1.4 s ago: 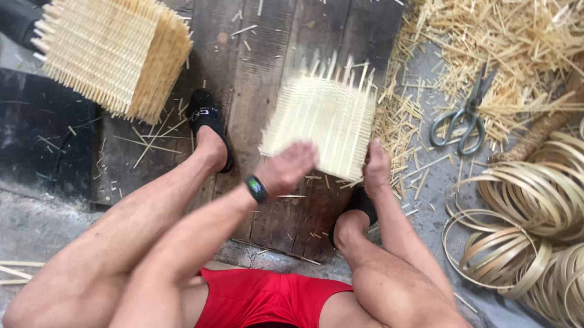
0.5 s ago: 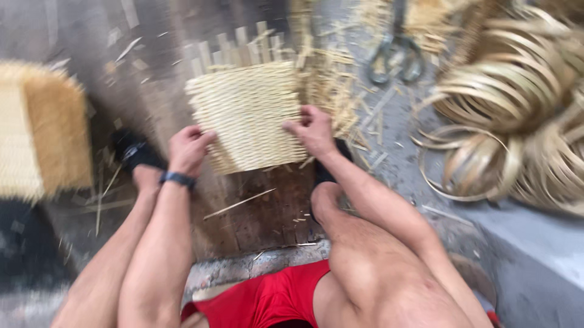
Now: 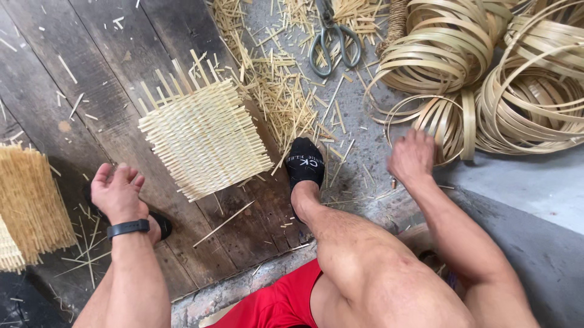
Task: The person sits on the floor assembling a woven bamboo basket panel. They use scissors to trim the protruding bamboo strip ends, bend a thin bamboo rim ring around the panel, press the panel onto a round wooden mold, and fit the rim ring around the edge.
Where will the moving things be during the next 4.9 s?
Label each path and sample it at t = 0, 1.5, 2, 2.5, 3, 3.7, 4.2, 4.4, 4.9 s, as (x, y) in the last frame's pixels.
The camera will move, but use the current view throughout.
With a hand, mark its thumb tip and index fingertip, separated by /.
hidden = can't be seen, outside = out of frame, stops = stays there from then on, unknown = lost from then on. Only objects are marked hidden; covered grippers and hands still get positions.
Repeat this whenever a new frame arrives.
thin bamboo rim ring: (425, 130) (304, 149) (187, 217) (137, 224) (133, 197) (161, 141) (176, 130) (180, 133) (181, 133)
left hand: (125, 166)/(108, 165) (204, 111)/(234, 104) (133, 119)/(153, 139) (131, 121)/(138, 144) (114, 127)/(132, 147) (149, 134)/(146, 127) (169, 140)/(161, 134) stops
right hand: (392, 153)/(400, 145) (385, 82)/(370, 102) (254, 58)/(257, 91) (199, 87)/(244, 103) (210, 72)/(226, 101) (232, 96)/(234, 90) (239, 103)/(241, 98) stops

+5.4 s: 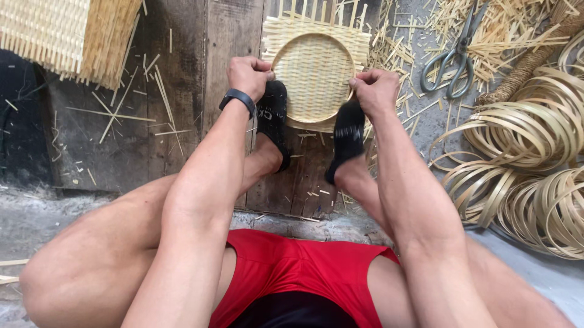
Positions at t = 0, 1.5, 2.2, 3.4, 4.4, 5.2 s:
woven bamboo panel: (313, 75) (311, 68) (330, 82) (334, 87) (326, 100) (328, 87)
thin bamboo rim ring: (312, 77) (310, 74) (322, 94) (322, 93) (321, 99) (325, 96)
large metal scissors: (458, 51) (458, 51) (458, 51) (366, 103) (357, 93) (361, 90)
left hand: (273, 74)/(269, 64) (317, 22)/(316, 26) (305, 130)/(313, 124) (338, 111)/(316, 64) (325, 125)/(334, 75) (339, 118)/(330, 70)
right hand: (353, 81)/(357, 79) (332, 24)/(326, 41) (444, 92)/(450, 93) (369, 118)/(387, 104) (378, 102)/(388, 101) (376, 104)/(392, 101)

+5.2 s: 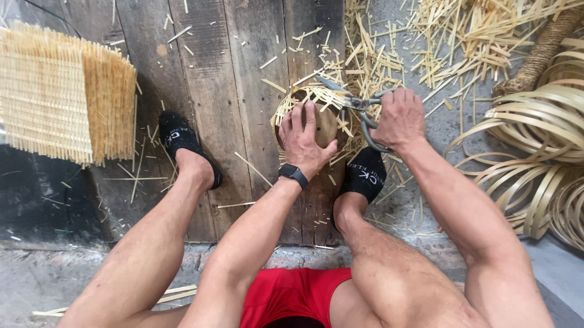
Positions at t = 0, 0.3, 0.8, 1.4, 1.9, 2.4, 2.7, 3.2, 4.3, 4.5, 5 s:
woven bamboo panel: (308, 118) (311, 122) (310, 121) (308, 119) (309, 115) (311, 117) (312, 118) (309, 120) (308, 132) (308, 134) (306, 137)
thin bamboo rim ring: (311, 126) (312, 126) (315, 123) (311, 125) (312, 126) (312, 126) (313, 128) (310, 127) (308, 133) stops
round wooden mold: (313, 126) (314, 128) (316, 126) (312, 127) (313, 126) (312, 126) (313, 128) (309, 127) (309, 134) (308, 135) (306, 138)
left hand: (333, 143)/(308, 100) (326, 151)/(319, 102) (337, 144)/(311, 104) (326, 155)/(316, 106) (332, 147)/(315, 102) (335, 145)/(318, 104) (327, 152)/(327, 109) (328, 151)/(314, 104) (320, 157)/(326, 113) (317, 159)/(328, 120) (305, 166)/(330, 132)
right hand: (376, 117)/(394, 110) (381, 115)/(399, 110) (377, 119)/(395, 106) (384, 109)/(399, 109) (382, 117)/(397, 106) (378, 119)/(395, 110) (390, 111)/(398, 112) (384, 109)/(396, 108) (369, 122)/(386, 104) (380, 118)/(392, 110) (377, 118)/(390, 116)

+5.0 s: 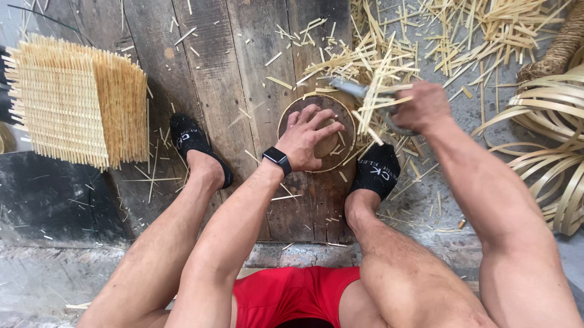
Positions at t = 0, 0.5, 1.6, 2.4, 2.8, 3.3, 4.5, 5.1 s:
woven bamboo panel: (317, 132) (316, 134) (321, 133) (326, 134) (326, 134) (329, 122) (293, 118) (266, 75)
thin bamboo rim ring: (317, 132) (316, 134) (321, 133) (326, 134) (326, 134) (329, 122) (293, 118) (266, 75)
round wooden mold: (317, 133) (316, 135) (320, 134) (326, 135) (326, 134) (327, 120) (358, 145) (359, 149)
large metal scissors: (374, 96) (437, 153) (444, 80) stops
left hand: (316, 162)/(341, 126) (319, 162)/(343, 129) (320, 83)/(316, 84) (317, 82)/(311, 77) (295, 125)/(292, 125) (308, 145)/(311, 142) (258, 93)/(268, 119) (243, 90)/(249, 95)
right hand: (392, 109)/(406, 107) (420, 163)/(431, 158) (358, 126)/(362, 119) (359, 131)/(362, 127) (359, 130)/(359, 128) (357, 140)/(354, 140) (384, 157)/(364, 129) (392, 161)/(369, 144)

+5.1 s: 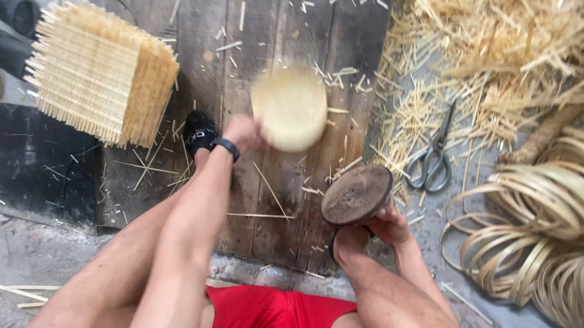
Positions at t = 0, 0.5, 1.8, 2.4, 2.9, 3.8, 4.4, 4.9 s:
round wooden mold: (357, 195) (338, 162) hidden hidden hidden hidden hidden hidden
woven bamboo panel: (86, 80) (86, 80) (317, 137) (314, 140) (313, 148) stops
thin bamboo rim ring: hidden hidden hidden hidden hidden (405, 211) (343, 205) (330, 174)
left hand: (263, 116)/(266, 121) (314, 145)/(312, 142) (292, 179)/(308, 164) (278, 144)/(272, 132) (231, 125)/(213, 112) (339, 125)/(363, 146) (315, 142)/(302, 156) (275, 123)/(272, 150)
right hand: (381, 212)/(363, 192) (376, 162)/(350, 158) (362, 149)/(353, 151) (343, 152)/(349, 145) outside (478, 297)/(464, 277) (393, 161)/(404, 193) (409, 143)/(402, 176)

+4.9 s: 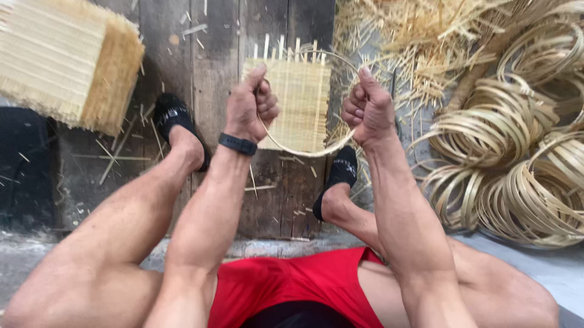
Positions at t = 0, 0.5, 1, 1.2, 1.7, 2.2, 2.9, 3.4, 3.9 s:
woven bamboo panel: (292, 105) (292, 105) (292, 105) (292, 105) (292, 105) (292, 105) (292, 105) (289, 91) (291, 93)
thin bamboo rim ring: (310, 103) (294, 101) (286, 86) (288, 89) (286, 105) (285, 107) (289, 105) (290, 98) (293, 99)
left hand: (261, 63)/(260, 88) (245, 73)/(255, 81) (236, 78)/(243, 100) (238, 86)/(246, 87) (250, 99)/(249, 89) (252, 104)/(248, 97) (254, 107)/(250, 103) (283, 65)/(283, 59) (283, 68)/(287, 62)
right hand: (367, 67)/(365, 96) (337, 93)/(331, 92) (327, 92)/(322, 90) (328, 91)/(327, 85) (320, 104)/(324, 98) (320, 101)/(322, 99) (322, 98)/(325, 95) (275, 141)/(269, 102) (277, 133)/(270, 108)

